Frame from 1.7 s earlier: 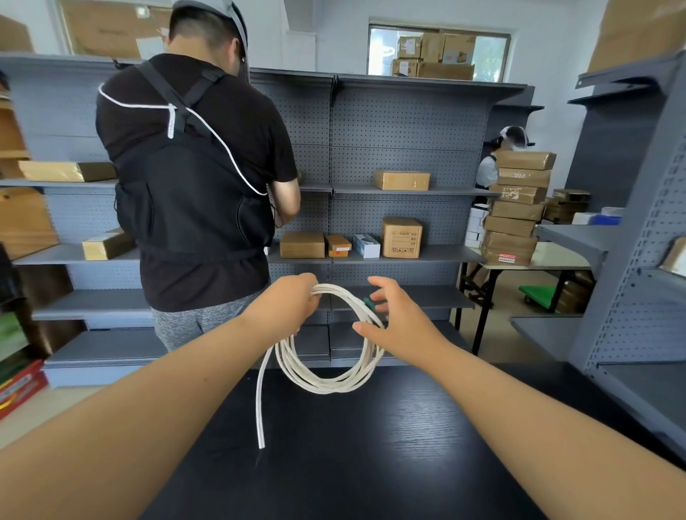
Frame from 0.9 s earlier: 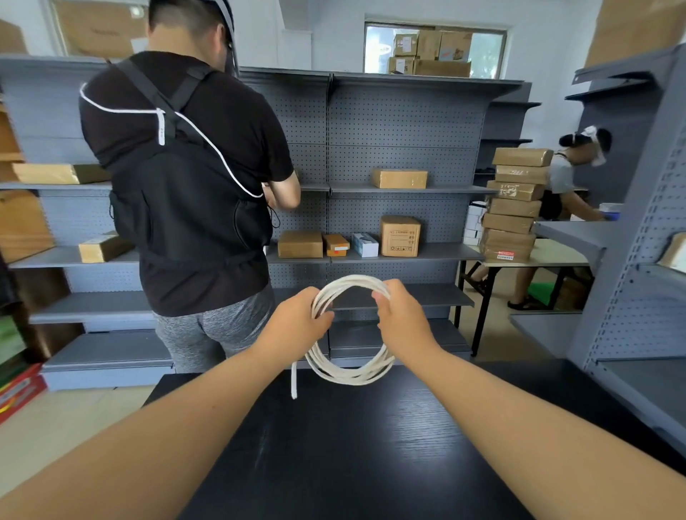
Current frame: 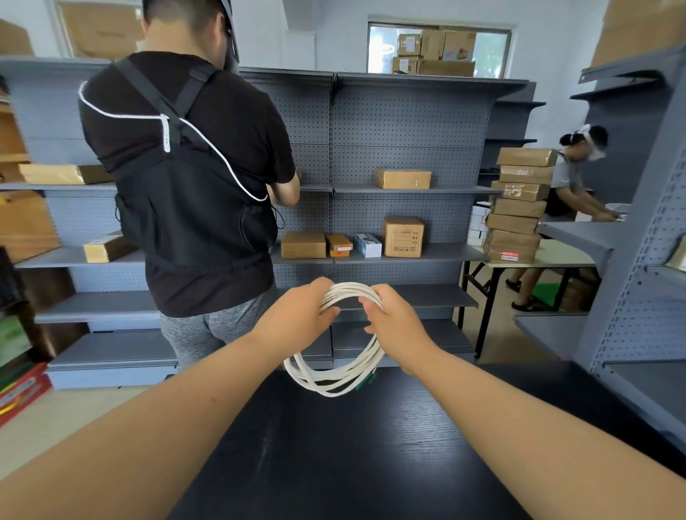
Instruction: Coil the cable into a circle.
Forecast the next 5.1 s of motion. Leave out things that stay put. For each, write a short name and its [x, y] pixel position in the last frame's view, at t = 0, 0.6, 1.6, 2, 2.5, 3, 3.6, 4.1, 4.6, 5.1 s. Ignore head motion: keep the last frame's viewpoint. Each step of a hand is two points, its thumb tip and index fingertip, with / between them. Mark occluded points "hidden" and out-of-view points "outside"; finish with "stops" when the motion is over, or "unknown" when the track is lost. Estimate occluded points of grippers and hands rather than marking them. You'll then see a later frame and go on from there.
white cable with green connector: [337, 340] [327, 342] [359, 286] [346, 293] [339, 296] [328, 309] [311, 331] [293, 368] [273, 407] [295, 414]
left hand: [337, 304]/[332, 297] [321, 296]/[325, 300] [372, 376]/[364, 281] [331, 322]/[345, 261] [339, 331]/[336, 260] [306, 305]/[311, 249] [292, 322]/[299, 310] [284, 371]/[282, 360] [247, 412]/[252, 394] [255, 412]/[271, 402]
right hand: [363, 294]/[357, 299] [358, 309]/[354, 310] [393, 251]/[387, 259] [372, 255]/[370, 267] [361, 266]/[363, 276] [344, 291]/[349, 295] [319, 332]/[331, 320] [303, 397]/[303, 356] [292, 406]/[290, 400] [313, 412]/[307, 402]

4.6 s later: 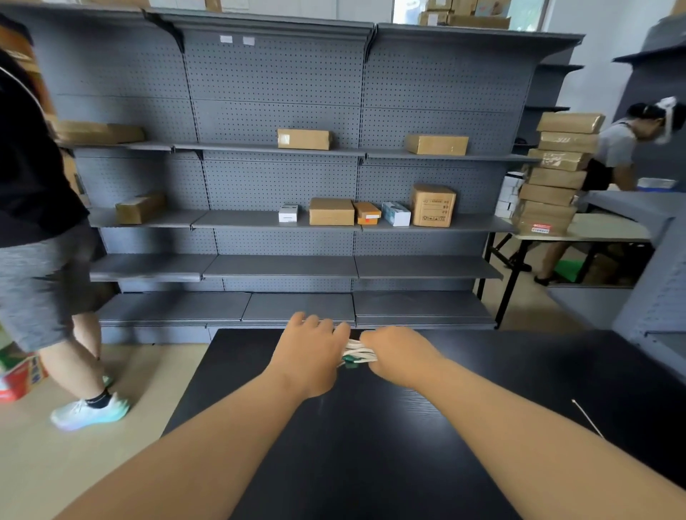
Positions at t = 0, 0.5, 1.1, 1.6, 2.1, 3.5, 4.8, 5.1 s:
white cable with green connector: [354, 353] [371, 361] [419, 363] [485, 359] [527, 377] [528, 407] [560, 398] [539, 402]
left hand: [330, 357]/[333, 340] [334, 358]/[346, 349] [388, 356]/[394, 348] [446, 353]/[452, 347] [517, 378]/[499, 370] [523, 411]/[503, 396] [546, 399]/[531, 394] [535, 404]/[519, 401]
right hand: [372, 353]/[367, 348] [389, 360]/[382, 351] [440, 370]/[436, 362] [498, 367]/[498, 355] [541, 380]/[540, 370] [546, 411]/[547, 403] [599, 425]/[579, 381] [640, 440]/[631, 419]

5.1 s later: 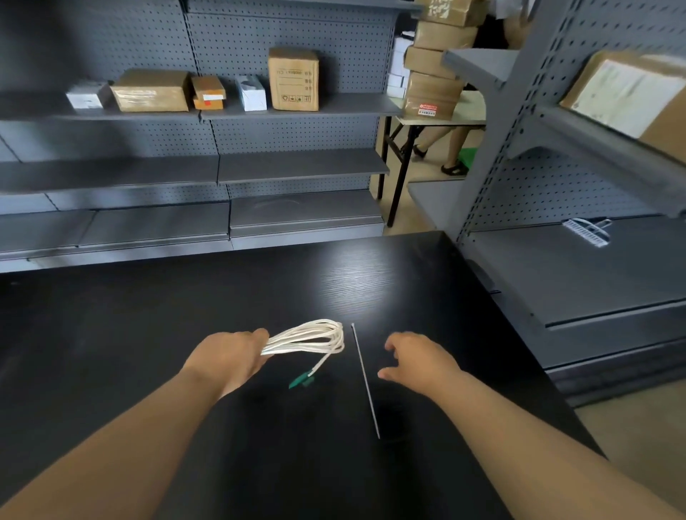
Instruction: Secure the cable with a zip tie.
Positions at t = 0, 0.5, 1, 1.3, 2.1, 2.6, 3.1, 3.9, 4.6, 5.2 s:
white cable with green connector: [281, 343] [277, 357] [270, 360] [263, 358] [239, 355] [251, 380] [261, 386] stops
white zip tie: [366, 381] [366, 381] [370, 374] [370, 372] [298, 370] [266, 403] [262, 399] [256, 392] [253, 396] [243, 395]
left hand: [270, 348]/[256, 345] [264, 365]/[252, 361] [258, 369]/[246, 365] [250, 367]/[239, 363] [226, 366]/[211, 368] [241, 387]/[229, 389] [253, 395]/[241, 398] [254, 395]/[242, 397] [260, 416]/[253, 372] [254, 402]/[267, 365]
right hand: [376, 373]/[385, 347] [364, 387]/[377, 389] [373, 387]/[375, 383] [373, 384]/[375, 383] [309, 376]/[308, 367] [291, 412]/[284, 407] [291, 417]/[298, 407] [284, 404]/[284, 355] [281, 404]/[282, 358] [276, 398]/[280, 355]

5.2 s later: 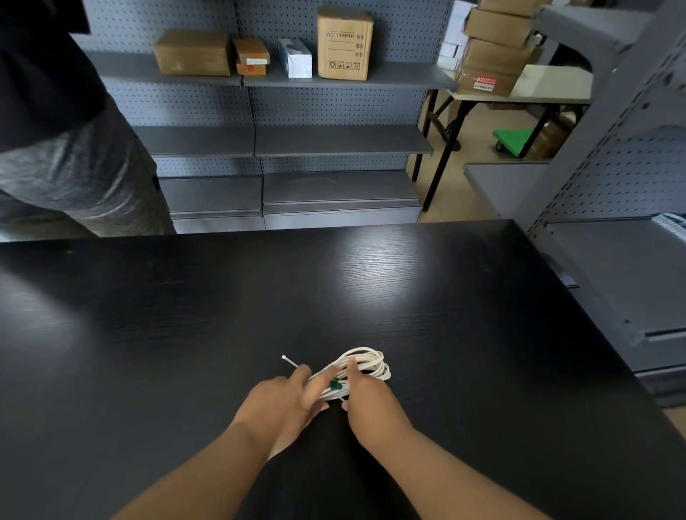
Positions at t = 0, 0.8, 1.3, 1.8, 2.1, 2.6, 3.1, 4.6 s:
white cable with green connector: [332, 384] [333, 382] [333, 383] [332, 385] [333, 385] [330, 384] [329, 383] [319, 389]
white zip tie: [334, 395] [331, 400] [330, 394] [329, 396] [328, 396] [322, 381] [338, 383] [338, 382]
left hand: [327, 397]/[341, 357] [318, 396]/[333, 356] [320, 399]/[332, 358] [318, 399]/[331, 359] [320, 398]/[331, 359] [323, 400]/[331, 361] [319, 417]/[322, 380] [312, 349]/[303, 355]
right hand: [350, 394]/[351, 347] [342, 415]/[344, 380] [337, 407]/[345, 400] [343, 422]/[328, 413] [329, 425]/[324, 411] [342, 369]/[336, 366] [341, 356]/[336, 356] [338, 361]/[335, 370]

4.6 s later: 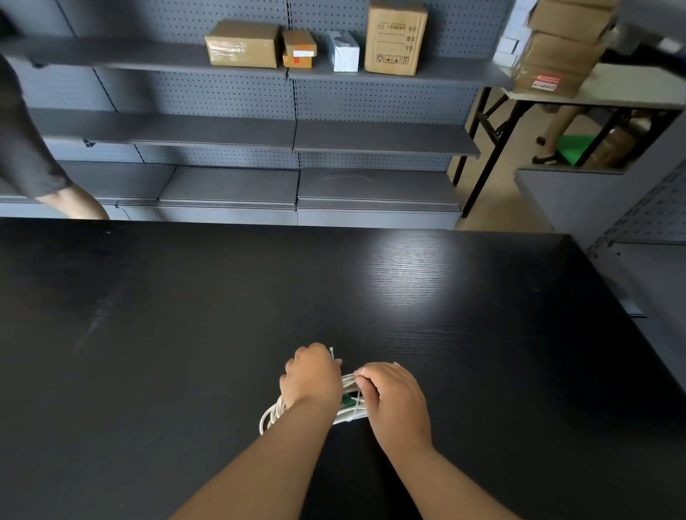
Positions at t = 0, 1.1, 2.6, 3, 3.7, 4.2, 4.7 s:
white zip tie: [357, 397] [348, 390] [350, 398] [350, 397] [351, 390] [350, 388] [349, 383]
left hand: [332, 356]/[323, 362] [338, 361]/[344, 363] [338, 372]/[351, 379] [339, 375]/[352, 382] [360, 414]/[351, 372] [357, 415]/[348, 375] [353, 409]/[350, 379]
right hand: [359, 375]/[355, 384] [342, 364]/[337, 373] [338, 374]/[338, 377] [339, 368]/[346, 377] [344, 363]/[350, 369] [344, 358]/[342, 365] [350, 350]/[344, 356]

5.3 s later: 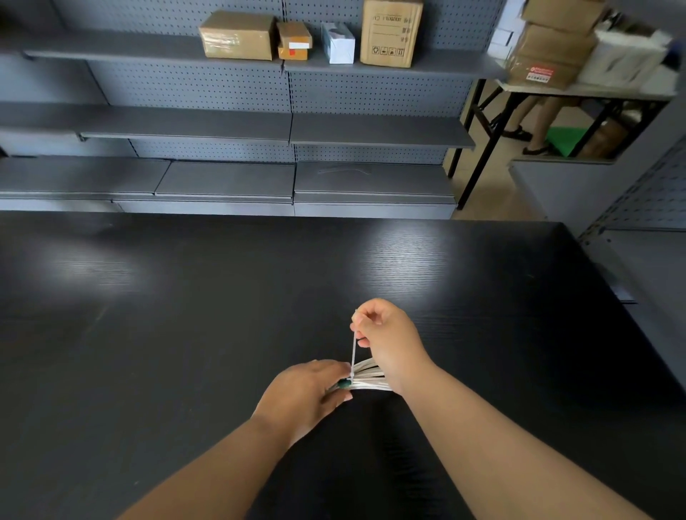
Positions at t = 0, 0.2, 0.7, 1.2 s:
white cable with green connector: [349, 380] [348, 380] [345, 383] [327, 361]
white zip tie: [354, 354] [351, 353] [350, 355] [336, 333]
left hand: [352, 387]/[358, 361] [346, 394]/[352, 374] [338, 399]/[344, 377] [306, 369]/[305, 335]
right hand: [359, 314]/[351, 319] [359, 308]/[351, 314] [347, 318]/[345, 316] [354, 380]/[346, 334]

